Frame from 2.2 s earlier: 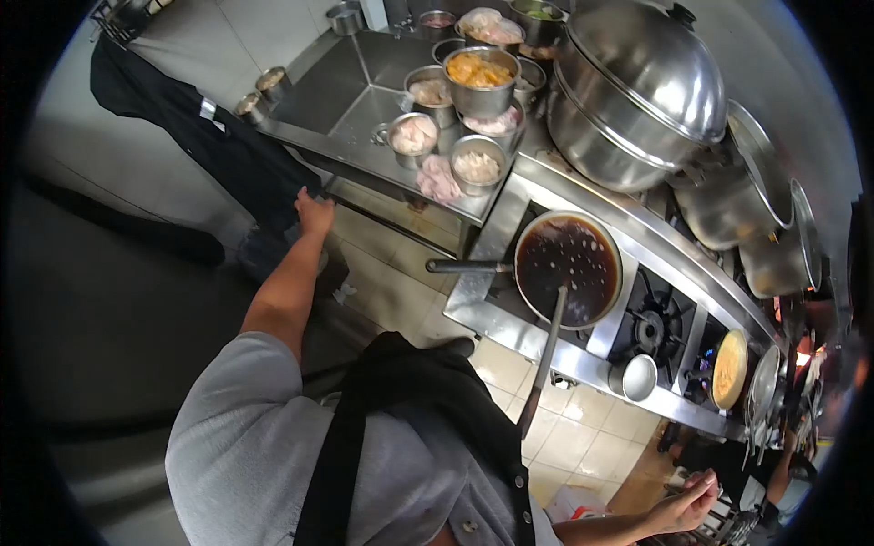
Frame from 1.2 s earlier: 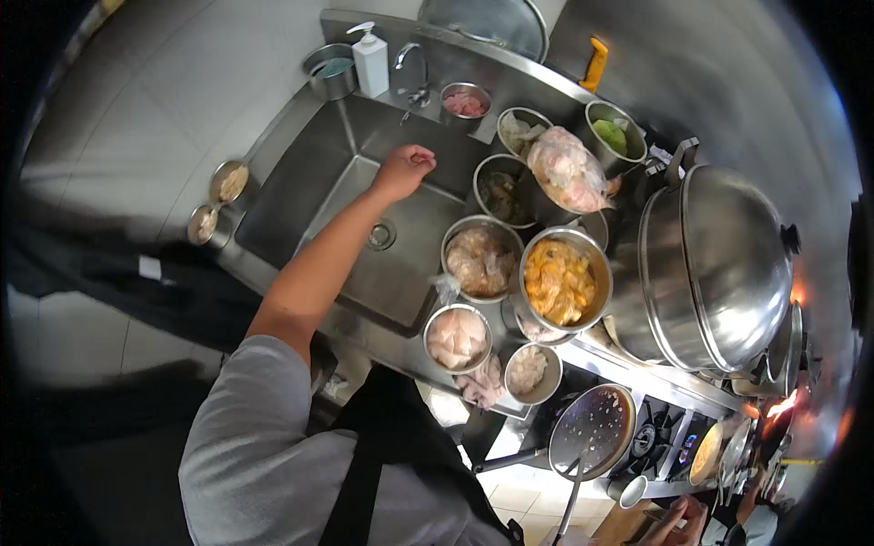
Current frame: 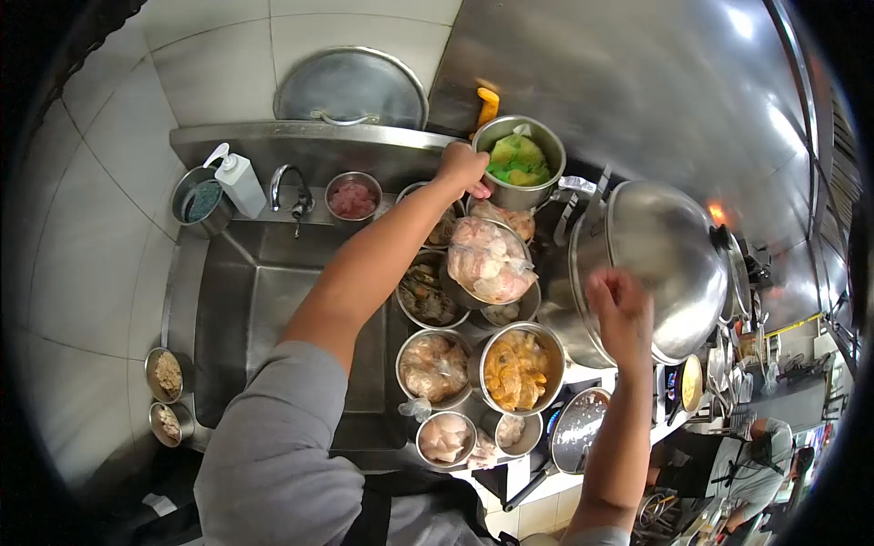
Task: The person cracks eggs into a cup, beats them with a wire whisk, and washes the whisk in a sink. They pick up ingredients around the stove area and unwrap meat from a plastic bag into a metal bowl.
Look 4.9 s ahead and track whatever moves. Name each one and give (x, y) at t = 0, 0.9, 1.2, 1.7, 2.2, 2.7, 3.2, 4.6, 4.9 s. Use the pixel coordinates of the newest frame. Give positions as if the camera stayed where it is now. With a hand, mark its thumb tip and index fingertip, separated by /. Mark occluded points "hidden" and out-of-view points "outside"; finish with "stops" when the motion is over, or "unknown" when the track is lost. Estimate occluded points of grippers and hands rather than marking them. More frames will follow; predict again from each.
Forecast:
steel pot with green bag inside: (518, 160) (355, 235) (349, 236) (440, 161) (502, 186) (507, 190) (507, 190) hidden hidden
small plastic bag of meat: (503, 218) (489, 208) (507, 209) (623, 219) outside outside outside outside outside
left hand: (482, 157)/(482, 171) (312, 245)/(312, 256) (310, 248)/(309, 259) (400, 166)/(401, 173) (473, 175)/(468, 184) (468, 172)/(442, 177) (465, 126)/(426, 105) outside/(668, 545) outside
right hand: (596, 282)/(595, 285) (480, 223)/(484, 208) (501, 191)/(504, 178) (652, 216)/(665, 191) (701, 545)/(713, 532) outside outside outside/(654, 545) outside

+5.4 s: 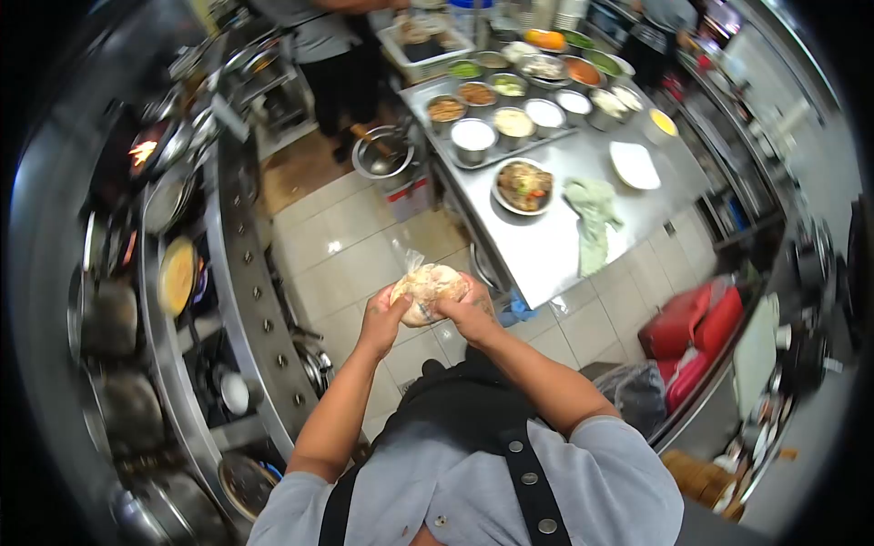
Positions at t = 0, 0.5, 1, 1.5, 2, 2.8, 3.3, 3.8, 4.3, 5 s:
small plastic bag of meat: (427, 292) (604, 284) (668, 251) (647, 253) (659, 253) (662, 252) (668, 248) (711, 239) (778, 326) (774, 354)
steel mixing bowl: hidden hidden hidden hidden hidden (668, 221) (724, 260) (764, 354) stops
left hand: (410, 298)/(413, 285) (594, 297)/(595, 278) (666, 258)/(665, 249) (646, 257)/(651, 247) (657, 255)/(662, 246) (656, 255)/(663, 245) (661, 251)/(666, 241) (714, 226)/(713, 228) (789, 329)/(782, 322) (782, 364)/(777, 355)
right hand: (436, 303)/(436, 282) (606, 295)/(607, 282) (672, 260)/(664, 262) (655, 216)/(649, 219) (640, 181)/(637, 183) (664, 238)/(662, 236) (717, 285)/(716, 283) (759, 361)/(751, 360) (780, 325)/(777, 325) (782, 356)/(779, 351)

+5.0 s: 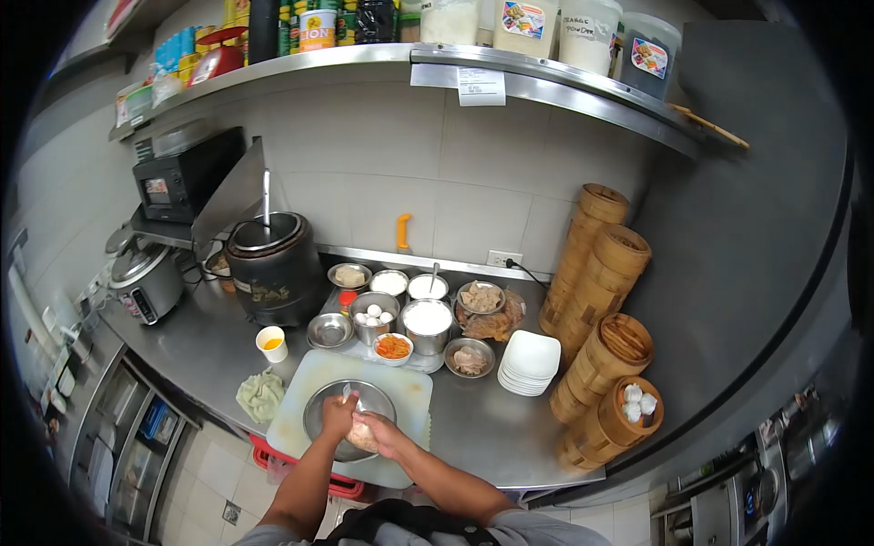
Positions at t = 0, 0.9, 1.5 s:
small plastic bag of meat: (361, 430) (339, 402) (349, 403)
left hand: (355, 393)/(349, 413) (330, 405)/(331, 395) (338, 401)/(340, 394)
right hand: (356, 415)/(347, 418) (351, 400)/(359, 405) (360, 403)/(362, 397)

